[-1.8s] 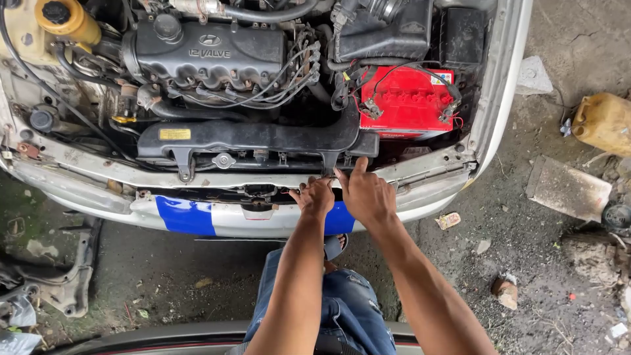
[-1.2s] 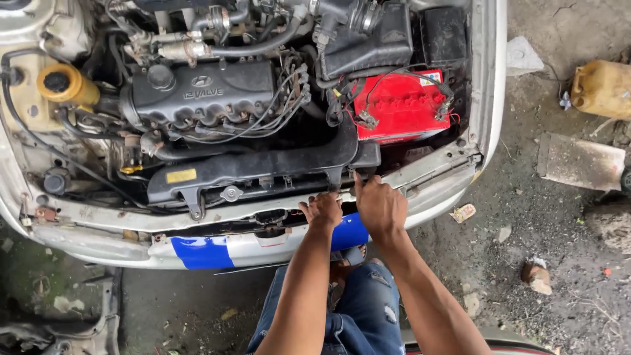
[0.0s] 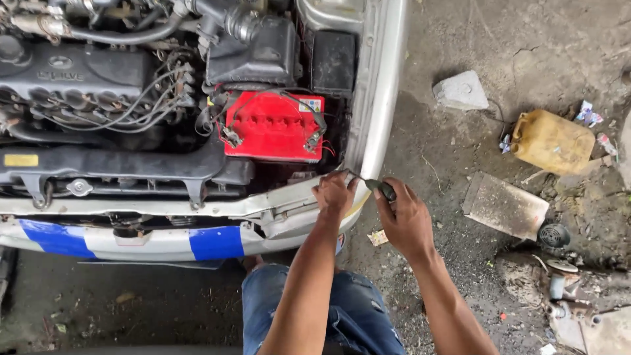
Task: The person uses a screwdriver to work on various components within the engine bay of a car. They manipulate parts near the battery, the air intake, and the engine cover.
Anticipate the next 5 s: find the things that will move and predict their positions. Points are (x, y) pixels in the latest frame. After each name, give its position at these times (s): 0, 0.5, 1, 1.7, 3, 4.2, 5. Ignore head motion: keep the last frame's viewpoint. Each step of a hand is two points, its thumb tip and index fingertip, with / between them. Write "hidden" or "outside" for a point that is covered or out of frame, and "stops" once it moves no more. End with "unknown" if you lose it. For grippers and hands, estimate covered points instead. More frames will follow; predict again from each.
green-handled screwdriver: (375, 185) (379, 179) (373, 174) (374, 170) hidden hidden (388, 190)
left hand: (355, 184)/(347, 177) (361, 178)/(352, 171) (360, 168)/(360, 170) (352, 171)/(354, 175) (352, 166)/(348, 175) (353, 173)/(357, 181) (357, 181)/(356, 178)
right hand: (377, 193)/(381, 184) (378, 182)/(390, 186) (370, 176)/(383, 178) (366, 168)/(392, 155) (362, 169)/(383, 167) (367, 185)/(385, 184) (384, 201)/(394, 187)

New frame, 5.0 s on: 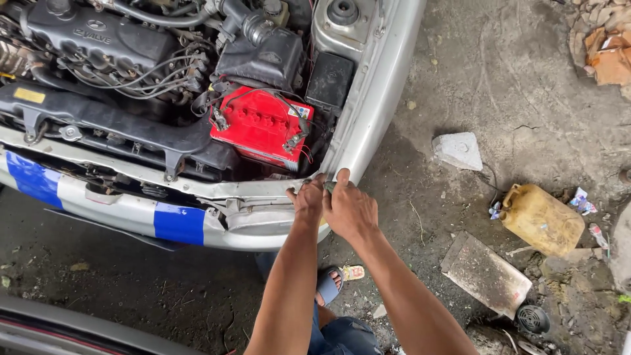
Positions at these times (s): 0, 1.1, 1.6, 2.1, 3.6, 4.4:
green-handled screwdriver: (330, 185) (382, 76) (404, 14) (406, 5) outside hidden
left hand: (321, 189)/(322, 187) (367, 95)/(363, 87) (380, 58)/(370, 54) (377, 60)/(371, 60) (370, 67)/(368, 69) (364, 75)/(363, 78)
right hand: (323, 193)/(338, 185) (382, 82)/(396, 77) (403, 13)/(414, 14) (404, 0)/(421, 18) outside outside

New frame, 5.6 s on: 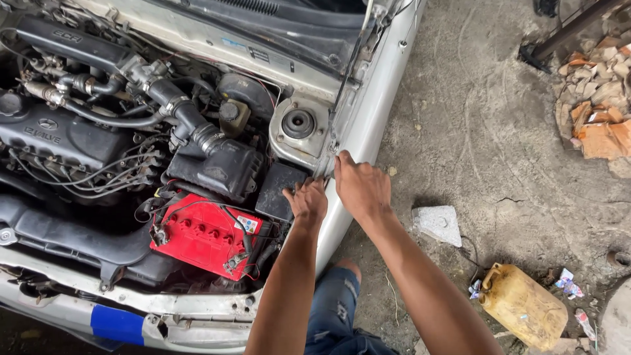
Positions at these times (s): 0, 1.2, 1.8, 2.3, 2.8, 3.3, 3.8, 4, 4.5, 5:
green-handled screwdriver: hidden (432, 45) outside (420, 2) hidden hidden hidden (422, 3) (422, 5) (426, 0)
left hand: (316, 186)/(320, 186) (394, 81)/(388, 74) (387, 51)/(381, 51) (385, 54)/(376, 55) (384, 55)/(376, 53) (384, 57)/(377, 51) (385, 52)/(378, 48) stops
right hand: (336, 163)/(340, 168) (432, 48)/(437, 42) (418, 1)/outside (414, 3)/(426, 0) outside outside outside outside/(424, 2) outside outside

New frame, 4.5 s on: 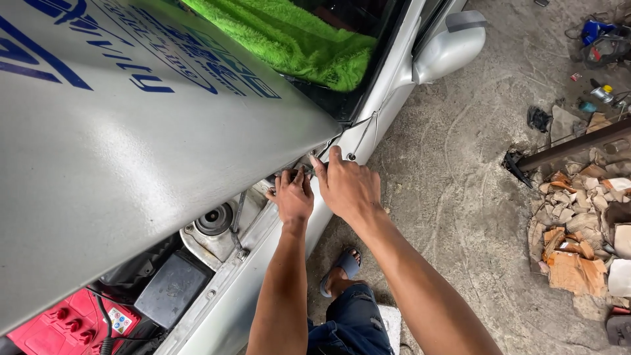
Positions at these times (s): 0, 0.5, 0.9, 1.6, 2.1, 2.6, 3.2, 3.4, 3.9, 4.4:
green-handled screwdriver: (320, 169) (325, 167) (330, 166) (319, 176) (320, 169) (328, 173) (326, 178) (324, 191) (257, 284) outside
left hand: (306, 181)/(302, 171) (307, 178)/(303, 170) (307, 180)/(303, 170) (305, 181)/(301, 170) (305, 179)/(301, 170) (306, 178)/(302, 169) (306, 182)/(301, 170) (306, 180)/(300, 168) (283, 253)/(280, 241) outside
right hand: (314, 165)/(333, 160) (324, 170)/(337, 162) (323, 171)/(339, 161) (308, 176)/(331, 175) (311, 173)/(330, 162) (322, 176)/(338, 173) (325, 174)/(348, 178) (321, 194)/(342, 198) (241, 286)/(262, 276) outside

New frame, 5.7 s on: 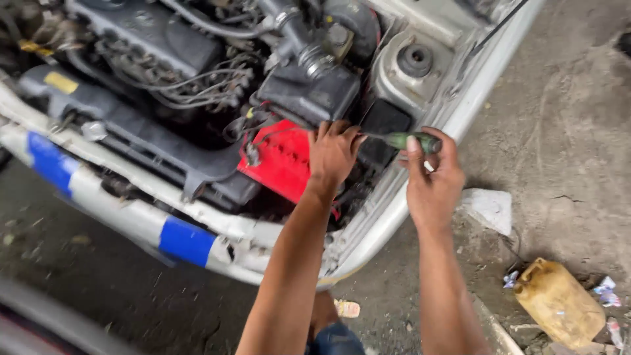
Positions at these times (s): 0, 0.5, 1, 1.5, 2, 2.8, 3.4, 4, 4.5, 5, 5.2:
green-handled screwdriver: (399, 140) (384, 92) (374, 91) (363, 86) (360, 80) (361, 76) (366, 70) (364, 78) (357, 87) stops
left hand: (364, 139)/(358, 131) (357, 114)/(360, 105) (354, 112)/(354, 107) (350, 110)/(353, 108) (348, 109)/(354, 106) (354, 105)/(352, 110) (350, 107)/(354, 104) (348, 111)/(355, 106) stops
right hand: (416, 142)/(425, 132) (389, 93)/(396, 82) (372, 95)/(383, 87) (359, 90)/(367, 72) (364, 91)/(363, 72) (364, 85)/(366, 70) (373, 77)/(372, 53) (366, 83)/(370, 61) (362, 96)/(365, 76) stops

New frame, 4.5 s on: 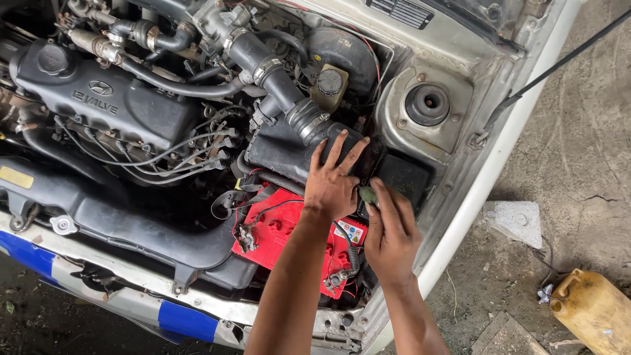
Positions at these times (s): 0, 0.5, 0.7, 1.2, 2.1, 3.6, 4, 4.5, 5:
green-handled screwdriver: (367, 193) (371, 195) (369, 192) (369, 194) (377, 196) (405, 152) (396, 146) (402, 151) (402, 141)
left hand: (354, 190)/(360, 183) (353, 191)/(360, 184) (353, 189)/(360, 184) (355, 193)/(360, 184) (360, 186)/(362, 187) (385, 150)/(385, 146) (371, 147)/(382, 150) (380, 151)/(390, 147) (375, 149)/(388, 147)
right hand: (375, 204)/(376, 181) (374, 201)/(382, 181) (378, 202)/(378, 179) (373, 200)/(380, 183) (378, 208)/(386, 187) (405, 163)/(420, 134) (390, 153)/(390, 135) (400, 159)/(412, 139) (396, 159)/(397, 139)

